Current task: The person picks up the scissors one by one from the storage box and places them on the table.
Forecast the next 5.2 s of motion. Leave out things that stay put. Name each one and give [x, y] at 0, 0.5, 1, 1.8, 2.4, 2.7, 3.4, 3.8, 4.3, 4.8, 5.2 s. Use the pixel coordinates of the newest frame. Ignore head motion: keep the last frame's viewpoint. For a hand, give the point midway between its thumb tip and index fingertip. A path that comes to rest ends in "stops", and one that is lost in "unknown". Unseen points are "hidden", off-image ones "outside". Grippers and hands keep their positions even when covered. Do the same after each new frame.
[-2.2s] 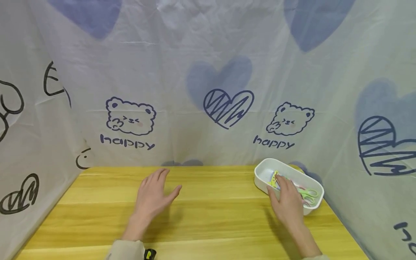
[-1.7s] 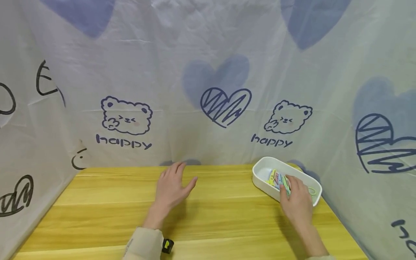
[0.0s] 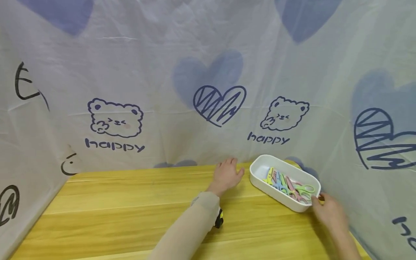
white plastic storage box: [285, 183] [285, 183] [284, 183] [275, 185] [263, 185] [254, 184] [228, 183] [212, 182] [198, 181] [190, 183] [190, 184]
left hand: [237, 161] [246, 168] [248, 170] [239, 173] [227, 175] [220, 173] [196, 177] [182, 179] [167, 183] [160, 186] [160, 183]
right hand: [311, 190] [310, 191] [309, 190] [300, 190] [288, 187] [279, 184] [254, 178] [239, 175] [225, 173] [219, 173] [218, 173]

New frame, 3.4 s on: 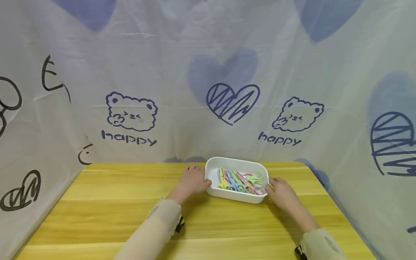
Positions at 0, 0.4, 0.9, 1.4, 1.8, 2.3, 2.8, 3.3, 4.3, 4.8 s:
white plastic storage box: [237, 181] [222, 179] [207, 178] [200, 179] stops
left hand: [205, 173] [191, 175] [177, 177] [170, 180] [170, 177] stops
right hand: [263, 178] [248, 174] [234, 171] [227, 171] [227, 171] [228, 170] [226, 166] [218, 169] [203, 178] [199, 180]

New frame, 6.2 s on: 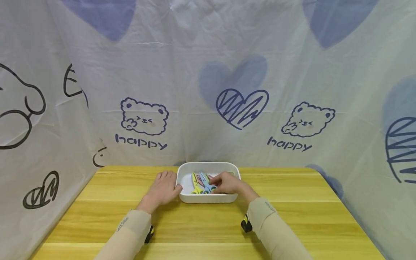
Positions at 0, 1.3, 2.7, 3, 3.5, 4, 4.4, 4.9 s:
light blue scissors: [207, 184] [208, 174] [237, 166] [246, 171] [257, 179] [268, 187] [274, 195] [279, 206]
right hand: [209, 185] [210, 178] [236, 172] [244, 177] [255, 183] [267, 191] [272, 199] [278, 210]

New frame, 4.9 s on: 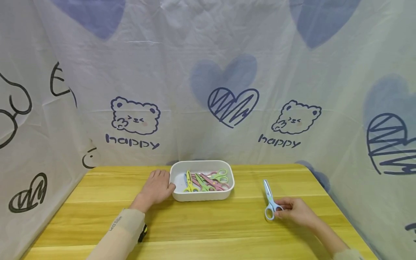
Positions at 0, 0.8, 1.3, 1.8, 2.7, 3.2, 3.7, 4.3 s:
light blue scissors: [270, 201] [278, 220] [279, 220] [278, 219] [277, 213] stops
right hand: [270, 205] [277, 222] [277, 222] [278, 222] [277, 218] [269, 204] [257, 190] [238, 179]

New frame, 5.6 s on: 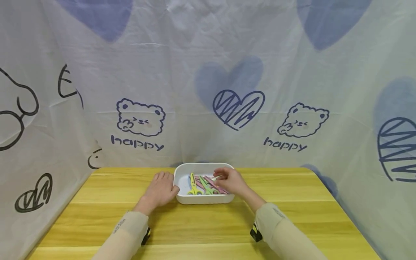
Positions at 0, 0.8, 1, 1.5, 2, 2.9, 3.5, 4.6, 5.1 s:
light green scissors: [207, 187] [207, 187] [206, 186] [207, 187] [207, 187] [205, 186] [206, 181] [216, 169] [223, 173]
right hand: [213, 175] [206, 185] [206, 185] [206, 186] [206, 186] [206, 184] [207, 179] [216, 168] [223, 172]

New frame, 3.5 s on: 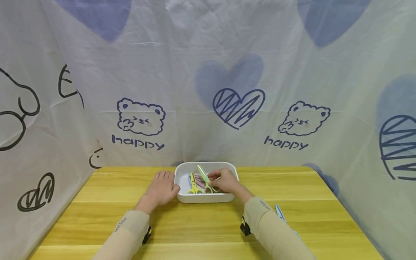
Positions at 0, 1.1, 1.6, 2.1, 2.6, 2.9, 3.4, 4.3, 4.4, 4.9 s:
light green scissors: [207, 180] [217, 168] [224, 172] [232, 178] [240, 189] [244, 194] [251, 209] [258, 220] stops
right hand: [207, 178] [217, 167] [223, 171] [232, 178] [239, 187] [243, 192] [249, 205] [255, 216] stops

